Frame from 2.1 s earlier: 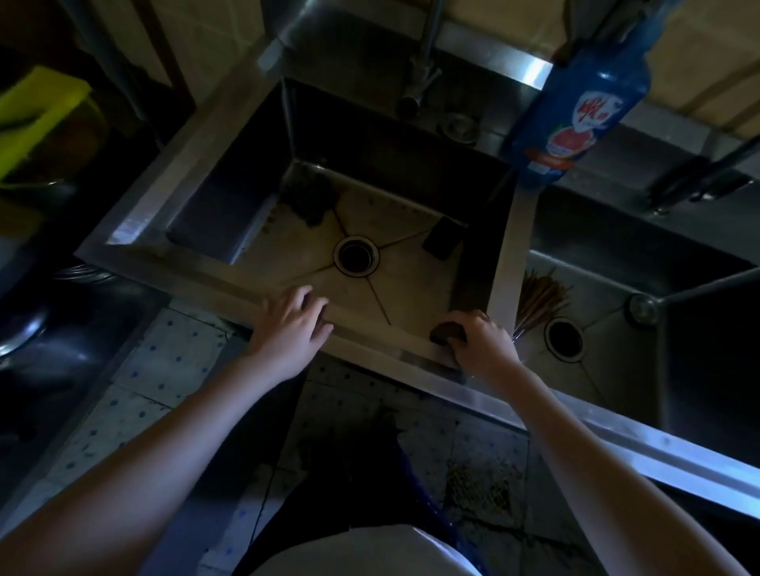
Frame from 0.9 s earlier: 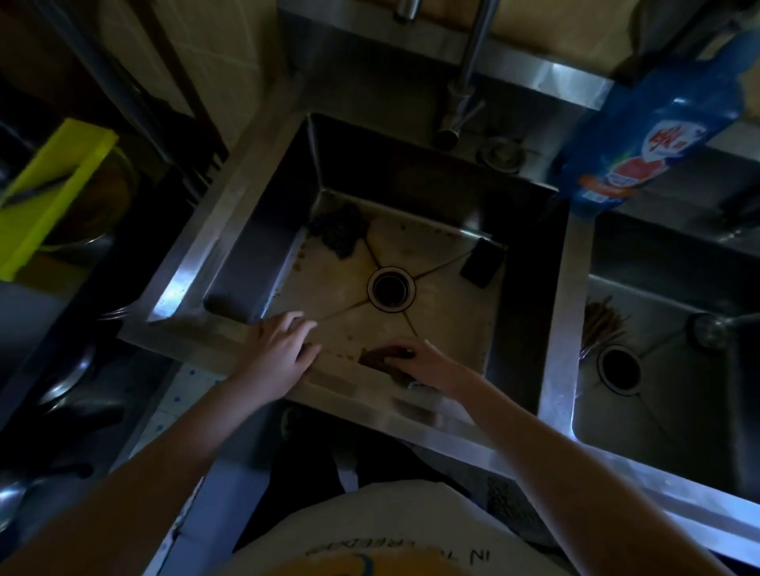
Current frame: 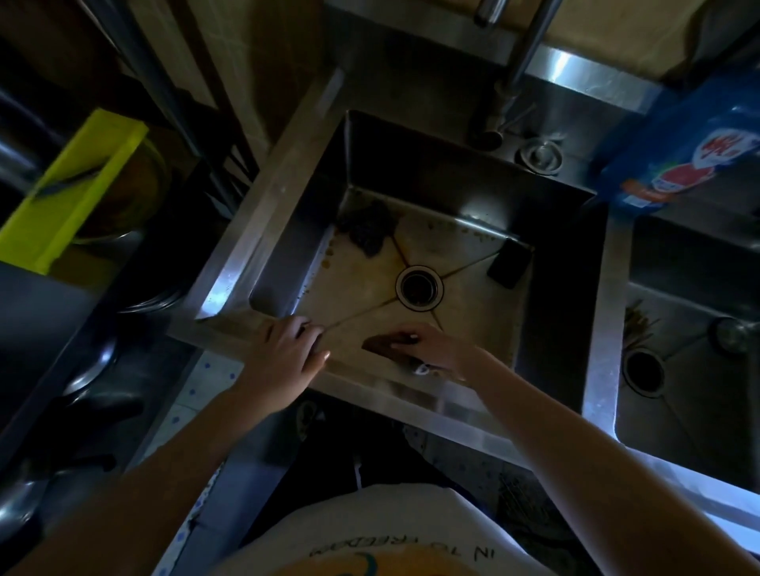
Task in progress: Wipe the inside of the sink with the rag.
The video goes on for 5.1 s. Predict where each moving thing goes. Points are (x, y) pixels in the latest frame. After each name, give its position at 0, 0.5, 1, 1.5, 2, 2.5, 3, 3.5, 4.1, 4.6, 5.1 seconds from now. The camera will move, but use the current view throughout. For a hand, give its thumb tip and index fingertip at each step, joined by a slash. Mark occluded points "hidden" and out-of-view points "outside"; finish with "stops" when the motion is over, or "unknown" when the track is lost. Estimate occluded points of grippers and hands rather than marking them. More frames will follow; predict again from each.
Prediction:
dark rag: (392, 349) (480, 383) (373, 343) (474, 379) (307, 319) (475, 381) (412, 359) (454, 376) (397, 354) (484, 387) (391, 351)
left hand: (327, 352)/(318, 338) (326, 351)/(319, 344) (302, 342)/(297, 325) (298, 336)/(293, 336) (270, 337)/(265, 326) (297, 333)/(294, 318) (305, 336)/(300, 326) (348, 337)/(339, 332) (367, 353)/(359, 355) (392, 357)/(381, 359) (350, 340)/(339, 334)
right hand: (394, 345)/(386, 339) (472, 383)/(471, 381) (374, 342)/(368, 335) (468, 377)/(462, 368) (312, 321)/(303, 316) (465, 387)/(461, 381) (407, 361)/(402, 359) (445, 376)/(446, 374) (395, 355)/(389, 355) (464, 388)/(470, 391) (387, 349)/(385, 347)

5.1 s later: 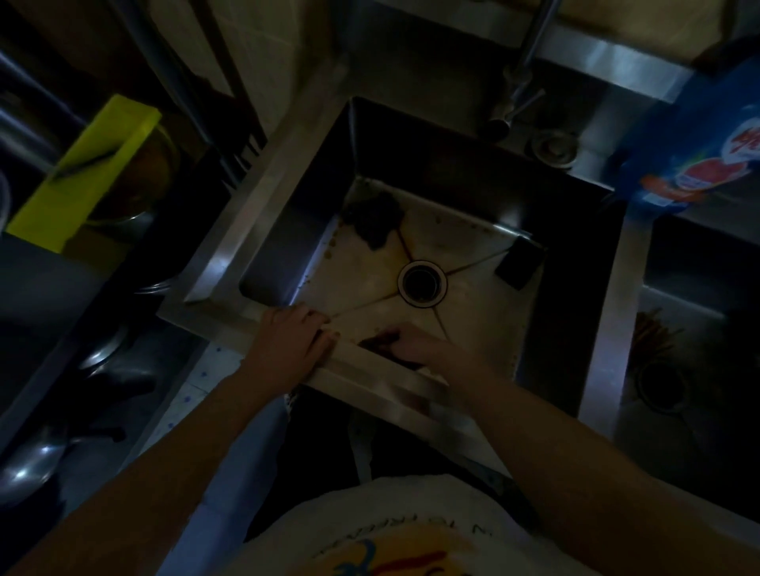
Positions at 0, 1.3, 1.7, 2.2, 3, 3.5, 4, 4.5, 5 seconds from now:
dark rag: (382, 346) (273, 294) (280, 277) (283, 260) (303, 224) (312, 204) (299, 250) (341, 184) (295, 276)
left hand: (331, 332)/(326, 326) (226, 255)/(233, 251) (226, 243)/(236, 233) (229, 228)/(235, 216) (272, 201)/(280, 182) (286, 185)/(294, 167) (289, 168)/(299, 150) (287, 173)/(303, 151) (289, 170)/(306, 150)
right hand: (378, 343)/(378, 341) (269, 286)/(270, 284) (282, 261)/(287, 264) (282, 249)/(280, 248) (305, 225)/(301, 220) (310, 201)/(310, 194) (301, 255)/(296, 249) (338, 181)/(345, 171) (294, 279)/(291, 271)

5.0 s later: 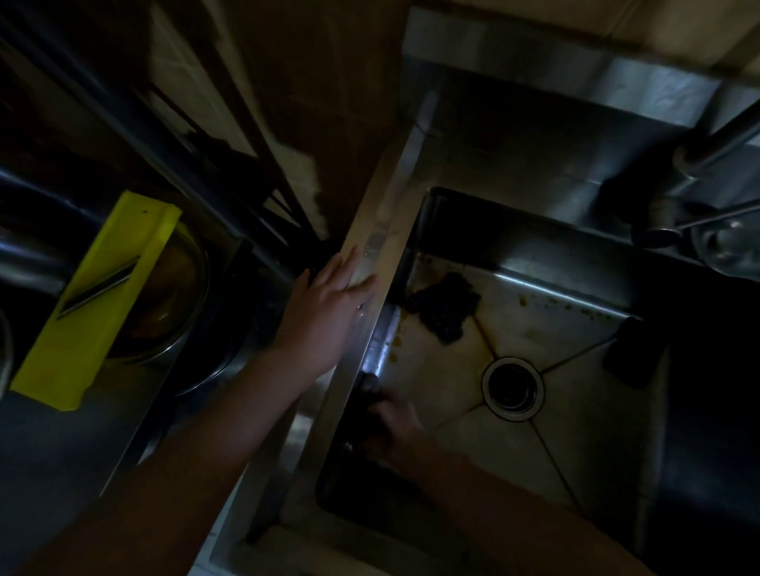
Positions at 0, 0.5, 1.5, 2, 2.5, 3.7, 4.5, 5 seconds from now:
dark rag: (365, 411) (409, 281) (373, 373) (386, 343) (413, 274) (448, 246) (565, 259) (548, 260)
left hand: (360, 306)/(378, 273) (360, 304)/(379, 271) (361, 302)/(379, 272) (370, 293)/(384, 274) (383, 263)/(396, 246) (367, 245)/(371, 216) (487, 233)/(503, 192) (503, 237)/(524, 196)
right hand: (364, 417)/(357, 404) (406, 280)/(405, 266) (376, 383)/(370, 367) (384, 348)/(377, 334) (408, 276)/(412, 260) (456, 230)/(470, 239) (579, 253)/(571, 264) (537, 260)/(545, 256)

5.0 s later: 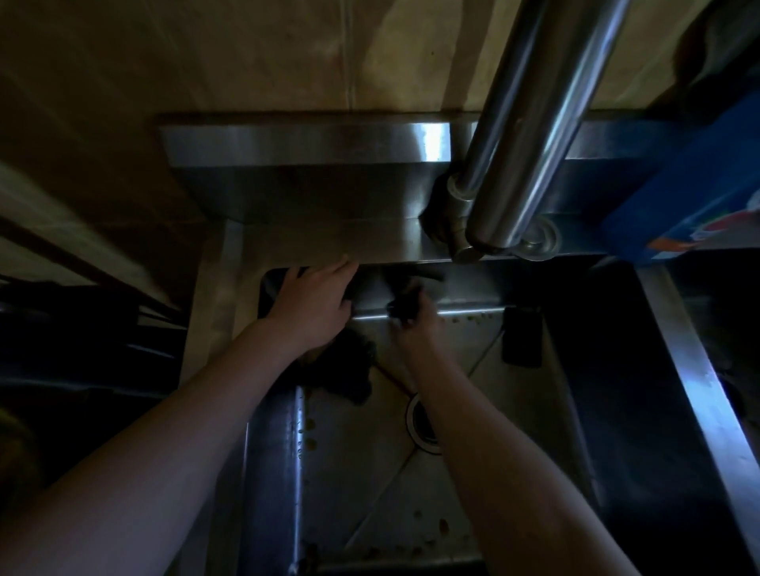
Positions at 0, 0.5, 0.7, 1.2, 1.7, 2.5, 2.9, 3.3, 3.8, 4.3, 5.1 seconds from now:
dark rag: (407, 295) (471, 293) (506, 296) (387, 306) (493, 297) (569, 284) (568, 300) (578, 349) (622, 498) (623, 413) (626, 388)
left hand: (350, 296)/(355, 251) (352, 296)/(357, 255) (352, 301)/(356, 254) (351, 304)/(356, 251) (351, 305)/(354, 254) (359, 313)/(358, 257) (413, 353)/(418, 304) (412, 394)/(418, 343) (460, 468)/(465, 415) outside/(566, 534) outside
right hand: (396, 299)/(405, 290) (465, 298)/(469, 291) (492, 303)/(494, 302) (372, 318)/(389, 302) (496, 307)/(488, 296) (552, 295)/(560, 289) (576, 304)/(576, 283) (593, 364)/(571, 333) (644, 498)/(615, 477) (648, 425)/(614, 399) (624, 397)/(621, 369)

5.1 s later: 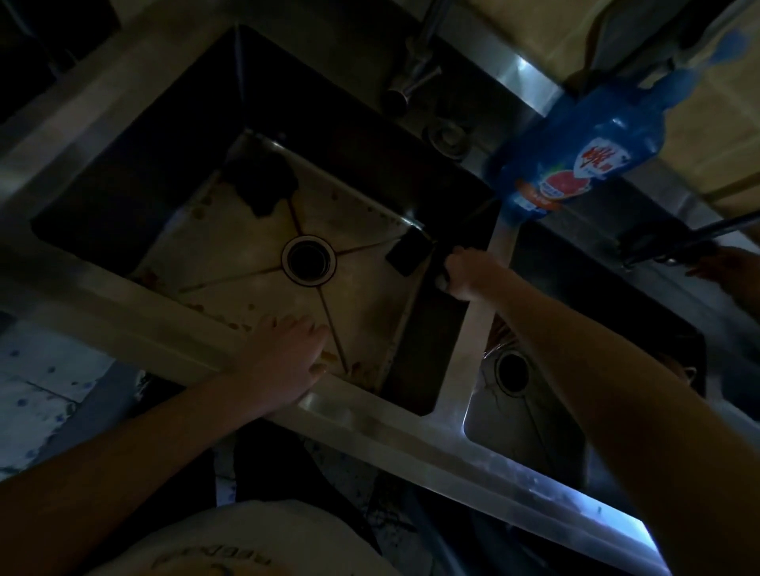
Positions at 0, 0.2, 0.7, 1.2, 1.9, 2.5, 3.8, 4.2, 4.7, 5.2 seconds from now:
dark rag: (445, 277) (414, 345) (448, 263) (424, 334) (493, 233) (462, 294) (430, 342) (375, 370) (378, 377) (349, 365)
left hand: (335, 357)/(332, 331) (336, 358)/(334, 331) (333, 363)/(332, 331) (359, 330)/(356, 306) (377, 310)/(373, 287) (381, 293)/(379, 272) (345, 356)/(349, 333) (292, 363)/(300, 338) (255, 359)/(262, 338) (253, 327)/(257, 305)
right hand: (439, 277)/(451, 267) (409, 347)/(416, 343) (447, 266)/(454, 259) (431, 335)/(436, 330) (501, 253)/(497, 224) (464, 307)/(459, 281) (432, 362)/(432, 333) (386, 384)/(376, 357) (387, 381)/(373, 373) (357, 373)/(337, 358)

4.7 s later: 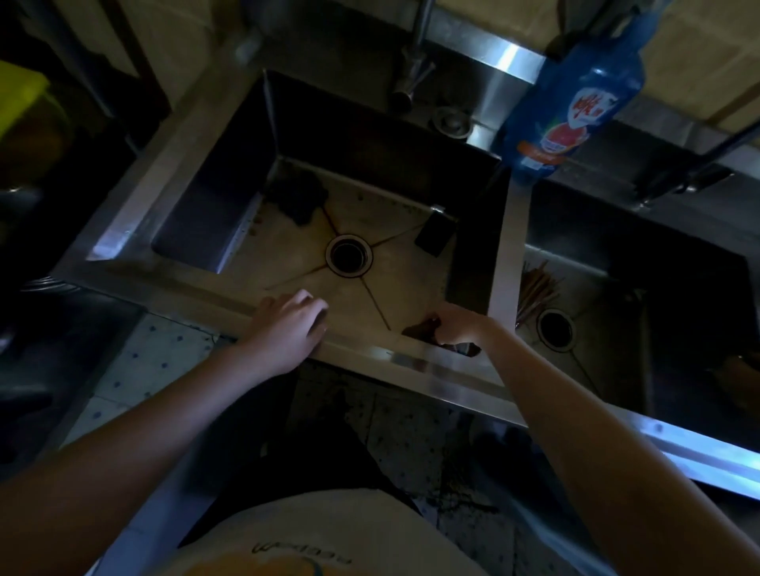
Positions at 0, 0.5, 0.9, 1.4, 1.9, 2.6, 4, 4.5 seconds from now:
dark rag: (427, 333) (401, 326) (341, 309) (289, 292) (280, 264) (306, 216) (256, 223) (315, 212)
left hand: (328, 319)/(329, 305) (321, 297)/(320, 282) (285, 286)/(283, 273) (211, 222)/(215, 201) (198, 157)/(205, 130) (225, 124)/(226, 105) stops
right hand: (436, 334)/(423, 331) (410, 331)/(390, 323) (347, 314)/(333, 308) (294, 295)/(286, 294) (286, 262)/(278, 260) (315, 206)/(318, 204) (254, 237)/(253, 230) (317, 213)/(319, 202)

